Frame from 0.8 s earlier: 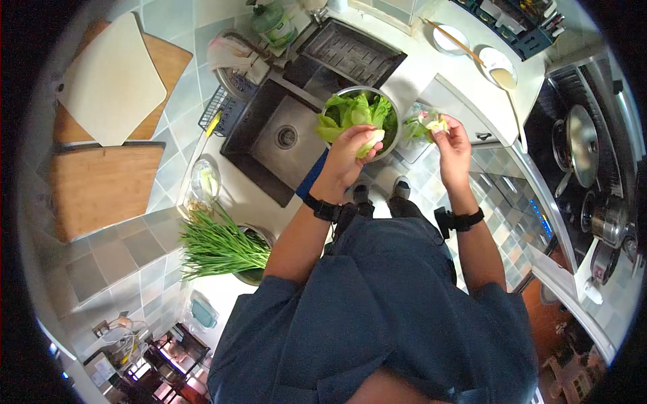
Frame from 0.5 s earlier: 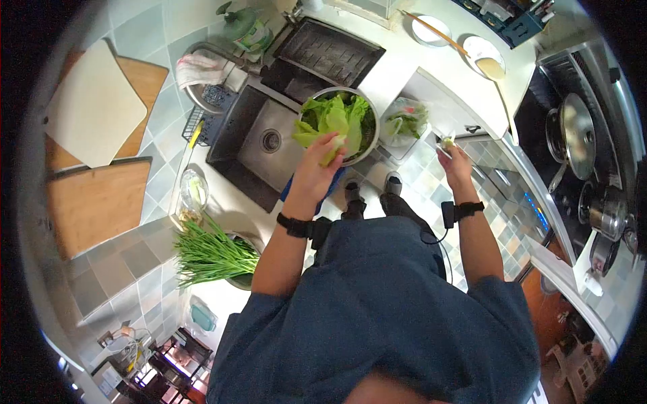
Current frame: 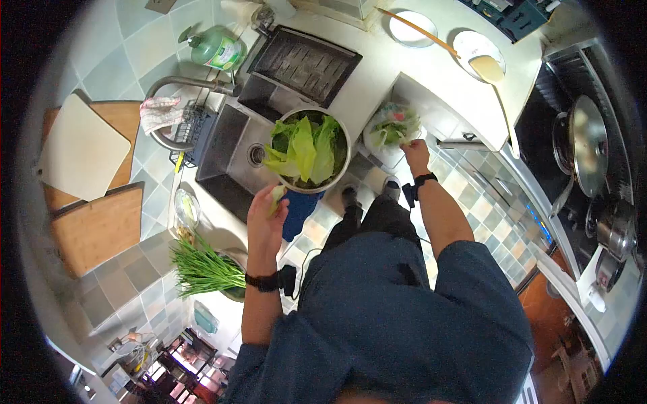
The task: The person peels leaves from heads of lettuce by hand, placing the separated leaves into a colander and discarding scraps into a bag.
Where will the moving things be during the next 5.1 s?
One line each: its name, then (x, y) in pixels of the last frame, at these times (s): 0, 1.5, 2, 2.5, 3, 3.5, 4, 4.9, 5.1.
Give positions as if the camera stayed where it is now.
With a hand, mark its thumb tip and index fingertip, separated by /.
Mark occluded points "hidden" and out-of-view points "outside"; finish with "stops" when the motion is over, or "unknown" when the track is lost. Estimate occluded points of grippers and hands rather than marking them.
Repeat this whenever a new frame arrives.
small pale green lettuce heart: (275, 199) hidden hidden hidden (260, 159) (248, 192) (268, 186) (292, 181) (292, 182)
left hand: (268, 195)/(272, 187) (272, 176)/(258, 173) (277, 182)/(276, 178) (262, 170)/(267, 163) (258, 164)/(269, 150) (246, 190)/(263, 183) (268, 187)/(283, 193) (295, 193)/(284, 175) (300, 192)/(287, 176)
right hand: (403, 143)/(412, 144) (371, 143)/(369, 138) (277, 148)/(268, 140) (279, 137)/(280, 133) (278, 153)/(270, 140) (251, 186)/(238, 184) (274, 184)/(266, 179) (309, 170)/(305, 165) (310, 171)/(308, 167)

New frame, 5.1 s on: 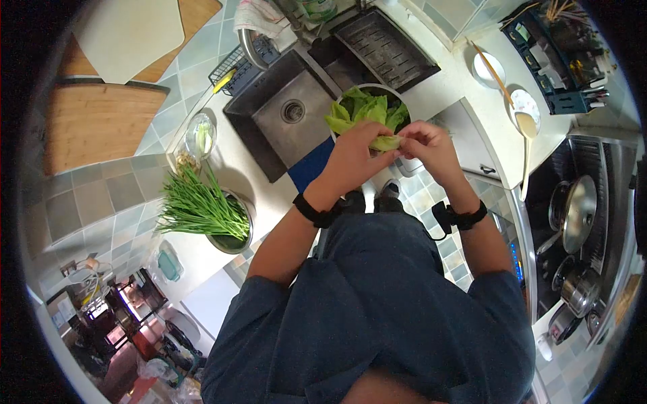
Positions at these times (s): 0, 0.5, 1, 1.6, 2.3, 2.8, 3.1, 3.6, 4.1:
small pale green lettuce heart: (385, 143) (382, 145) (376, 141) (376, 140) (375, 138) (390, 149) (395, 146) (392, 149) (369, 124)
left hand: (396, 155)/(388, 136) (392, 156)/(390, 142) (383, 149)/(382, 135) (381, 149)/(383, 133) (382, 148)/(382, 132) (396, 160)/(396, 145) (400, 157)/(401, 143) (399, 155)/(400, 143) (378, 134)/(372, 119)
right hand: (402, 141)/(399, 137) (402, 145)/(400, 141) (394, 142)/(392, 141) (391, 143)/(391, 139) (395, 146)/(394, 143) (408, 152)/(402, 150) (409, 146)/(405, 149) (406, 154)/(404, 156) (455, 147)/(452, 148)

